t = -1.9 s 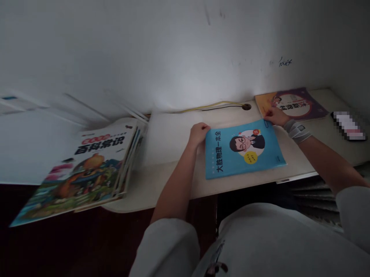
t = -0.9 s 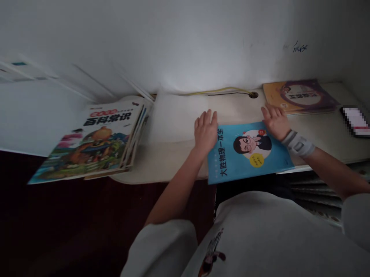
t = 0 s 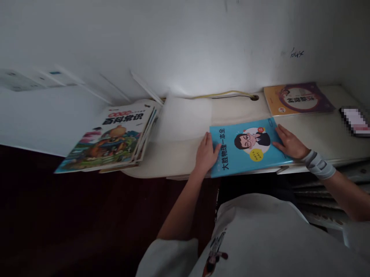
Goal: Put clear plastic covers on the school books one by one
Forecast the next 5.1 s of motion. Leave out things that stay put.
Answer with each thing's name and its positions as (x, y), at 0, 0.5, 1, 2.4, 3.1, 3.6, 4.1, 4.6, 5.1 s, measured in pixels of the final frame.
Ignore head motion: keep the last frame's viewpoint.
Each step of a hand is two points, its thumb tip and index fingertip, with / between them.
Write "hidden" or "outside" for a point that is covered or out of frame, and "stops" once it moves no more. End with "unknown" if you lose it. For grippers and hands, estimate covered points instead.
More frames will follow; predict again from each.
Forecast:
blue physics book with cartoon man: (247, 146) (248, 147) (248, 148) (253, 156) (253, 157) (255, 161) (257, 160) (252, 148) (251, 145)
left hand: (218, 144)/(212, 135) (211, 132)/(213, 133) (211, 128)/(213, 130) (214, 133)/(214, 126) (217, 183)/(220, 175) (222, 190)/(226, 186) (224, 187)/(227, 180) (219, 157)/(218, 152) (254, 163)/(248, 139)
right hand: (273, 141)/(273, 129) (275, 123)/(275, 124) (272, 120)/(273, 121) (276, 125)/(274, 124) (232, 127)/(235, 129) (231, 132)/(236, 133) (233, 131)/(236, 130) (231, 117)/(232, 116) (245, 158)/(244, 139)

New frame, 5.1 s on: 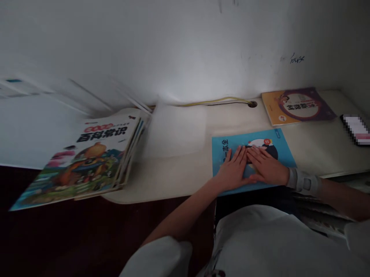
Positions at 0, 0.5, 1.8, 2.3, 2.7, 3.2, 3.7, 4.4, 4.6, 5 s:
blue physics book with cartoon man: (253, 159) (253, 157) (255, 163) (255, 163) (255, 164) (256, 166) (255, 166) stops
left hand: (257, 179)/(248, 151) (244, 166)/(235, 146) (209, 135)/(205, 132) (211, 142)/(210, 143) (215, 141)/(212, 147) (245, 148)/(247, 138) (241, 144)/(240, 137) (241, 136)/(238, 143) (238, 137)/(233, 144) (226, 139)/(220, 141)
right hand: (247, 174)/(244, 153) (260, 157)/(256, 140) (284, 125)/(286, 118) (289, 131)/(289, 132) (277, 127)/(285, 136) (265, 139)/(259, 135) (265, 139)/(263, 132) (253, 134)/(257, 136) (255, 133)/(261, 134) (275, 128)/(279, 130)

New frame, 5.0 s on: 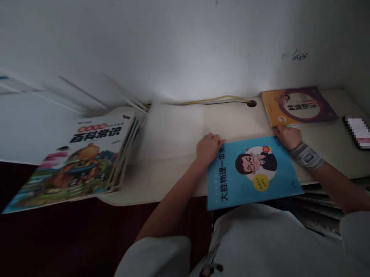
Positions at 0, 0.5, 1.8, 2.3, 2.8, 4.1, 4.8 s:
blue physics book with cartoon man: (253, 171) (253, 169) (267, 147) (265, 156) (272, 149) (293, 105) (293, 106)
left hand: (224, 141)/(218, 142) (219, 138)/(216, 142) (210, 136)/(202, 128) (240, 137)/(249, 139) (268, 115)/(275, 125) (283, 125)/(282, 110) (279, 126)/(274, 112)
right hand: (275, 130)/(279, 132) (246, 141)/(250, 139) (272, 119)/(267, 127) (284, 138)/(274, 140) (296, 147)/(287, 144) (327, 116)/(331, 110) (321, 114)/(326, 110)

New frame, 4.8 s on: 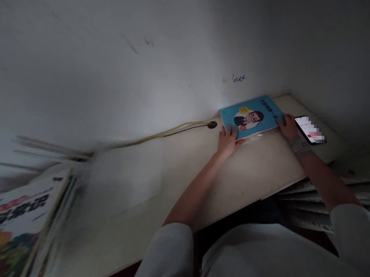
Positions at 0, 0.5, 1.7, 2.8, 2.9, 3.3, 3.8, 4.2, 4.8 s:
left hand: (244, 141)/(236, 127) (229, 138)/(230, 136) (239, 141)/(235, 138) (233, 129)/(227, 133) (232, 127)/(230, 130) (254, 123)/(250, 116) (249, 124)/(250, 123) (244, 134)/(249, 129) (246, 141)/(247, 129)
right hand: (278, 119)/(282, 114) (256, 139)/(253, 129) (245, 140)/(241, 128) (262, 127)/(257, 120) (263, 125)/(256, 119) (260, 122)/(255, 118) (262, 127)/(259, 121) (284, 120)/(279, 116) (278, 125)/(272, 115)

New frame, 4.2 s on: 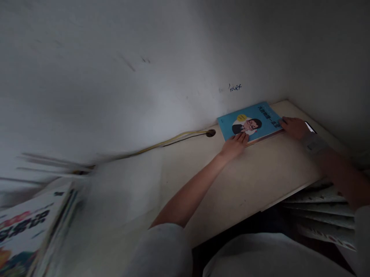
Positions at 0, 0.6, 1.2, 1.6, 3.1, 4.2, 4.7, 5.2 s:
blue physics book with cartoon man: (250, 124) (247, 130) (230, 152) stops
clear plastic book cover: hidden hidden hidden (139, 186) (131, 247) (196, 198) stops
white encyclopedia book with colorful illustration: (23, 235) (23, 235) (23, 235) (23, 235) (23, 235) (37, 241) (10, 231) (201, 198)
left hand: (243, 142)/(248, 136) (245, 149)/(246, 136) (231, 158)/(231, 143) (163, 208)/(155, 195) outside/(65, 269) outside outside outside
right hand: (284, 126)/(278, 121) (277, 131)/(271, 121) (265, 130)/(258, 119) (201, 201)/(193, 189) (199, 194)/(202, 166) (228, 171)/(227, 159) (229, 168)/(227, 157) (231, 169)/(229, 157)

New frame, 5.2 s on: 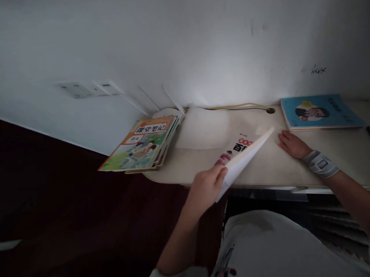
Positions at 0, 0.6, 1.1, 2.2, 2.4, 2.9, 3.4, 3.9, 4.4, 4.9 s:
clear plastic book cover: (243, 158) (243, 158) (243, 158) (269, 152) (269, 151) (270, 153) (272, 152) (269, 150) (265, 142) (263, 139)
white encyclopedia book with colorful illustration: (240, 160) (249, 160) hidden (231, 161) (232, 161) (232, 160) (234, 160) (237, 169) (239, 159) (235, 155)
left hand: (223, 170)/(221, 174) (241, 168)/(242, 171) unknown
right hand: (279, 144)/(278, 135) (280, 144)/(274, 134) (271, 167)/(268, 152) (272, 184)/(279, 167) (271, 184)/(276, 168) (274, 184)/(272, 175) (284, 167)/(291, 154) (270, 157)/(271, 144) (271, 148)/(267, 145) (285, 154)/(286, 144)

